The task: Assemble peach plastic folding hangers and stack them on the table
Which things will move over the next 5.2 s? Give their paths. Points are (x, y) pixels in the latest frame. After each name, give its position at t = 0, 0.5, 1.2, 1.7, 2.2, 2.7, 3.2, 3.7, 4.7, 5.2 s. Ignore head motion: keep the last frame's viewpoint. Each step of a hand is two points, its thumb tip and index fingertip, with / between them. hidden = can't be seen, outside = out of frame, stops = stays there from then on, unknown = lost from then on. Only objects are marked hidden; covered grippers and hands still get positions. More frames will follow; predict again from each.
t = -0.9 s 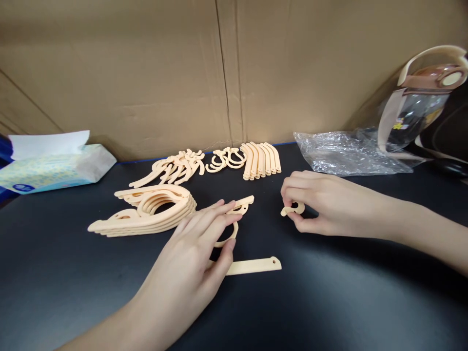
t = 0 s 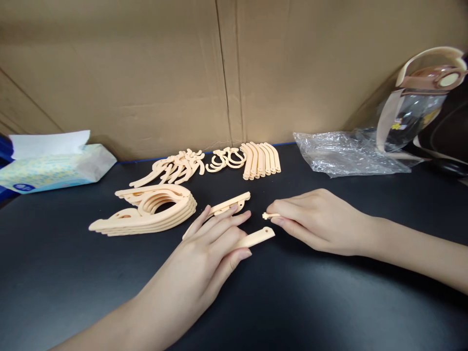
peach folding hanger body with hook: (237, 241) (238, 240) (241, 245) (241, 245) (241, 247) (242, 248) (236, 251) (229, 254) (225, 260) (225, 260)
peach curved hanger arm piece: (275, 215) (281, 223) (282, 233) (279, 234) (282, 236) (286, 238) (289, 240) (288, 225) (261, 242) (253, 249)
left hand: (243, 251)/(253, 245) (241, 248)/(240, 257) (244, 252)/(247, 250) (244, 252)/(245, 254) (245, 252)/(245, 255) (247, 252)/(245, 259) (240, 248)/(245, 246) (241, 245)/(245, 228) (258, 270)/(239, 209) (259, 271)/(239, 206)
right hand: (275, 219)/(280, 227) (275, 229)/(283, 239) (271, 243)/(284, 240) (271, 243)/(288, 236) (271, 244)/(286, 237) (272, 242)/(286, 238) (276, 241)/(289, 240) (293, 227)/(284, 236) (275, 295)/(264, 252) (277, 272)/(261, 267)

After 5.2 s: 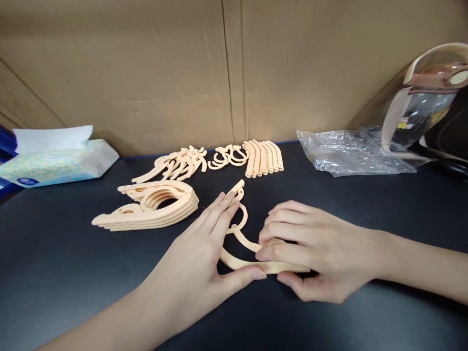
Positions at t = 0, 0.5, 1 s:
peach curved hanger arm piece: (255, 247) (253, 257) (264, 249)
right hand: (279, 269)/(263, 265) (284, 265)/(264, 270) (279, 256)/(264, 243)

